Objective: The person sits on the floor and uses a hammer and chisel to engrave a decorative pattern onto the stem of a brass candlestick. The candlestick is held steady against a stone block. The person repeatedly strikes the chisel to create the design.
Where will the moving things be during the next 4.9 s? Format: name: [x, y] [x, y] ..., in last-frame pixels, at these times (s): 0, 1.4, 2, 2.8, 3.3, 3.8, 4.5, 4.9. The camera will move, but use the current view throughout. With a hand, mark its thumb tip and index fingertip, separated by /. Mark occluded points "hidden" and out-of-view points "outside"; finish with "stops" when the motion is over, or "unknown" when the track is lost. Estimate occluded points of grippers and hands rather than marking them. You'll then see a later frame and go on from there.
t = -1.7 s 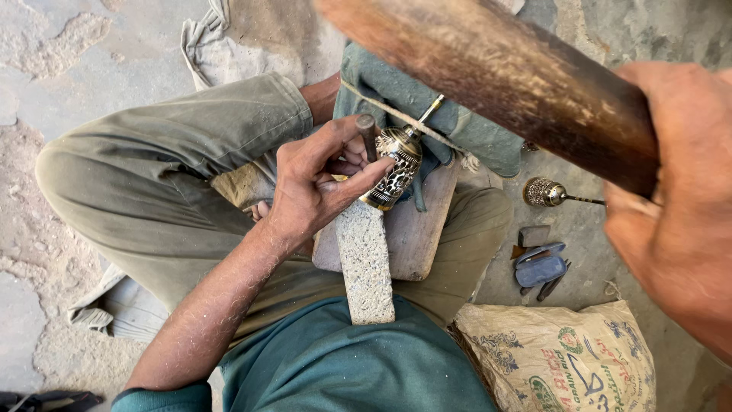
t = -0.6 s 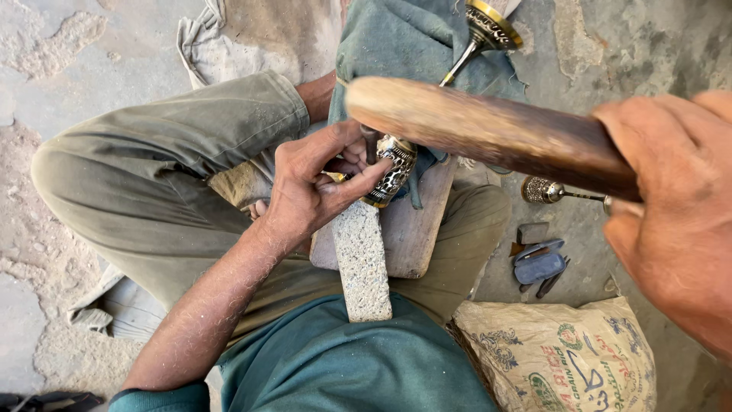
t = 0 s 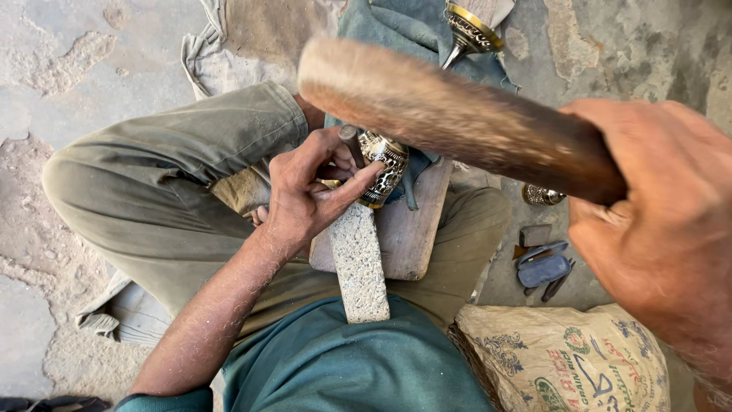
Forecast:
wooden mallet stick: [480, 124] [480, 194] [533, 161] [516, 147] [522, 150] [503, 164] [551, 141] [493, 179]
small metal chisel: [353, 145] [308, 139] [420, 122] [419, 118] [423, 119] [424, 122] [424, 125] [418, 135]
engraved brass goblet-shaped candlestick: [404, 140] [400, 106] [407, 95] stops
left hand: [374, 170]/[349, 132] [329, 172]/[320, 134] [409, 150]/[426, 111] [406, 151]/[428, 104] [407, 153]/[431, 108] [409, 151]/[437, 107] [406, 154]/[433, 113] [411, 153]/[434, 119]
right hand: [571, 177]/[563, 116] [410, 211]/[426, 208] [483, 221]/[511, 184] [511, 206]/[536, 141] [505, 218]/[520, 151] [510, 211]/[529, 150] [510, 210]/[539, 153] [506, 216]/[537, 172]

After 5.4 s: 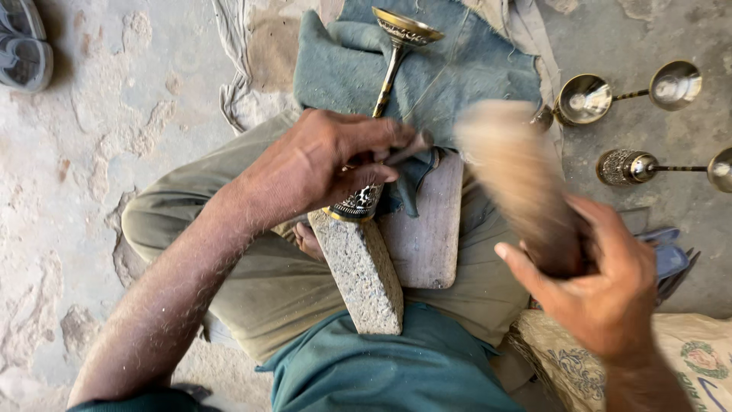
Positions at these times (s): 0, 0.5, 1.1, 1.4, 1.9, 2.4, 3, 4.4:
wooden mallet stick: [528, 195] [625, 154] [607, 176] [547, 151] [584, 160] [513, 187] [538, 175] [535, 189]
small metal chisel: [408, 149] [419, 147] [420, 138] [419, 134] [422, 143] [423, 146] [427, 148] [431, 139]
left hand: [396, 174]/[418, 130] [404, 177]/[425, 130] [406, 170]/[415, 135] [406, 170]/[422, 120] [406, 171]/[427, 129] [407, 171]/[432, 130] [406, 172]/[433, 132] [415, 167]/[447, 121]
right hand: [517, 249]/[544, 218] [508, 232]/[534, 227] [519, 238]/[540, 214] [521, 229]/[548, 210] [518, 237]/[540, 201] [520, 247]/[547, 222] [535, 245]/[560, 236] [506, 226]/[529, 207]

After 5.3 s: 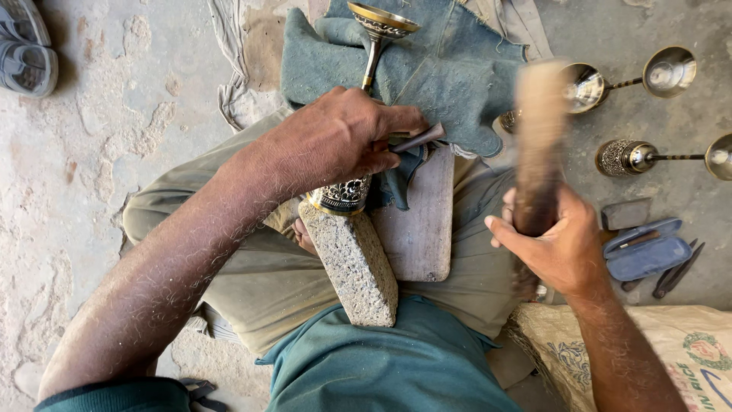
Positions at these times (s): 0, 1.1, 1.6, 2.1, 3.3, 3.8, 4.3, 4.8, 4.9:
wooden mallet stick: [538, 177] [590, 258] [496, 182] [477, 179] [492, 172] [555, 117] [508, 175] [538, 155] [608, 138]
small metal chisel: [416, 140] [347, 166] [352, 157] [356, 166] [363, 170] [353, 156] [365, 166] [369, 166] [377, 162]
engraved brass goblet-shaped candlestick: [360, 109] [361, 121] [357, 121] [354, 119] [353, 119] [348, 120] [353, 118] [350, 122] [358, 118]
left hand: [399, 166]/[431, 121] [357, 192]/[343, 168] [355, 194]/[350, 153] [354, 192]/[355, 161] [354, 191]/[360, 159] [351, 190]/[347, 156] [358, 191]/[369, 145] [360, 191]/[376, 151] [360, 192]/[375, 151]
right hand: [493, 227]/[514, 212] [448, 241]/[467, 219] [529, 219]/[548, 186] [558, 223]/[557, 185] [573, 238]/[573, 188] [496, 203]/[516, 176] [577, 232]/[585, 190] [586, 224]/[600, 185] [580, 226]/[598, 189]

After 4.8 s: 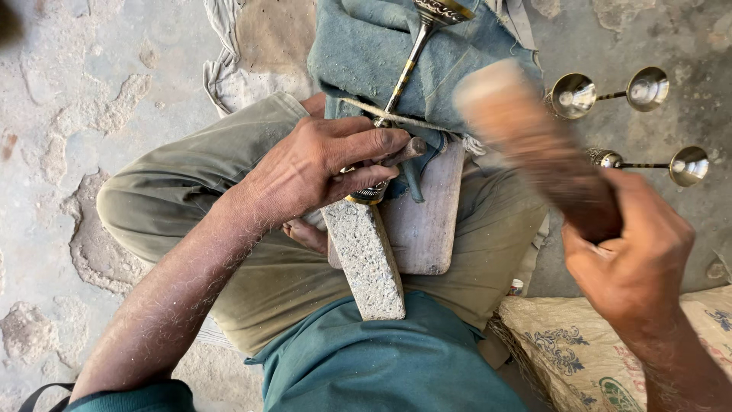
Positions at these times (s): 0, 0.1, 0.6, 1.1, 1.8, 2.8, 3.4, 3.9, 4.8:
wooden mallet stick: [543, 154] [608, 143] [521, 177] [542, 166] [556, 143] [644, 139] [532, 176] [608, 154] [599, 222]
small metal chisel: [404, 152] [410, 149] [404, 156] [402, 155] [411, 156] [414, 150] [412, 157] [413, 160] [423, 160]
left hand: [391, 177]/[412, 138] [390, 178]/[410, 138] [390, 179]/[410, 140] [392, 181]/[410, 142] [395, 179]/[419, 137] [395, 180]/[417, 132] [396, 183]/[422, 140] [398, 182]/[425, 141] [406, 183]/[441, 138]
right hand: [581, 215]/[597, 182] [578, 217]/[597, 185] [571, 217]/[594, 181] [542, 213]/[555, 196] [565, 204]/[581, 163] [571, 209]/[597, 178] [561, 217]/[580, 181] [560, 207]/[580, 185] [475, 222]/[498, 204]

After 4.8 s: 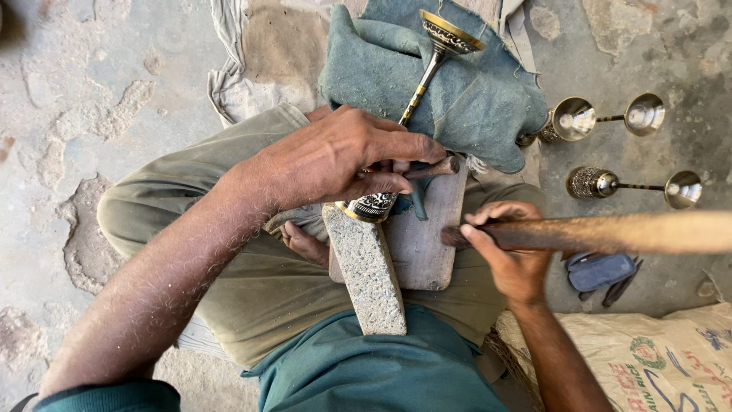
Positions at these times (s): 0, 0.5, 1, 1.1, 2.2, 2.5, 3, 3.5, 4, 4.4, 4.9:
wooden mallet stick: [595, 233] [627, 232] [546, 203] [623, 240] [542, 208] [622, 193] [644, 203] [607, 275] [672, 142] [547, 120] [567, 95]
small metal chisel: [431, 169] [441, 172] [442, 167] [442, 155] [448, 171] [446, 173] [452, 175] [404, 134] [379, 133] [384, 126] [390, 133]
engraved brass goblet-shaped candlestick: [404, 121] [407, 115] [407, 113] [409, 114] [410, 113] [408, 113] [412, 112] [401, 110] [388, 113] [393, 115] [394, 116]
left hand: [413, 191]/[450, 148] [416, 192]/[452, 158] [417, 184]/[448, 155] [419, 180]/[439, 148] [425, 189]/[467, 157] [428, 191]/[471, 158] [423, 195]/[472, 166] [394, 171]/[394, 128] [380, 171]/[364, 143] [384, 172]/[385, 120] [386, 172]/[389, 123]
right hand: [474, 229]/[497, 213] [527, 233]/[548, 218] [523, 240]/[539, 222] [532, 234]/[557, 233] [548, 241]/[563, 228] [547, 235]/[565, 226] [556, 237]/[573, 216] [492, 240]/[530, 227] [558, 203]/[589, 177] [613, 182]/[620, 127] [587, 182]/[603, 145]

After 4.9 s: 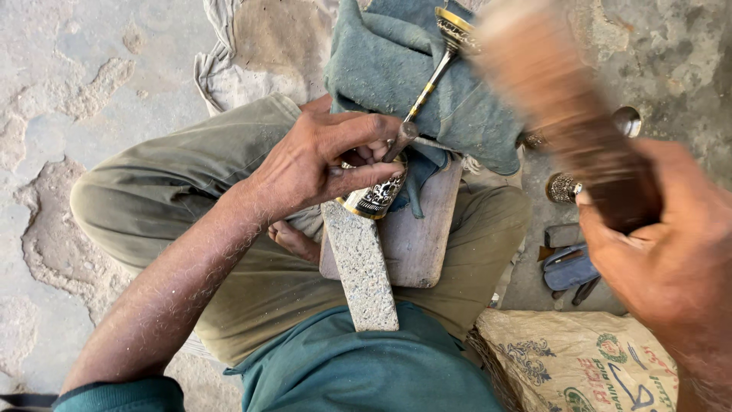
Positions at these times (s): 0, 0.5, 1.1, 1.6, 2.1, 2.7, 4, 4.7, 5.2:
wooden mallet stick: [572, 120] [537, 145] [661, 120] [670, 223] [578, 106] [519, 162] [589, 126] [578, 129] [668, 170]
small metal chisel: [400, 142] [400, 145] [407, 146] [401, 141] [397, 151] [395, 156] [384, 153] [388, 162] [378, 123]
left hand: [394, 179]/[401, 132] [393, 179]/[403, 139] [395, 182]/[408, 142] [396, 180]/[402, 137] [392, 182]/[399, 145] [392, 187]/[398, 150] [384, 184]/[383, 153] [382, 192]/[385, 163] [385, 162]/[380, 119]
right hand: [585, 201]/[602, 168] [598, 212]/[609, 171] [598, 210]/[616, 161] [618, 200]/[635, 195] [578, 183]/[591, 157] [573, 209]/[576, 170] [571, 201]/[603, 157] [583, 216]/[591, 172] [566, 224]/[587, 206]

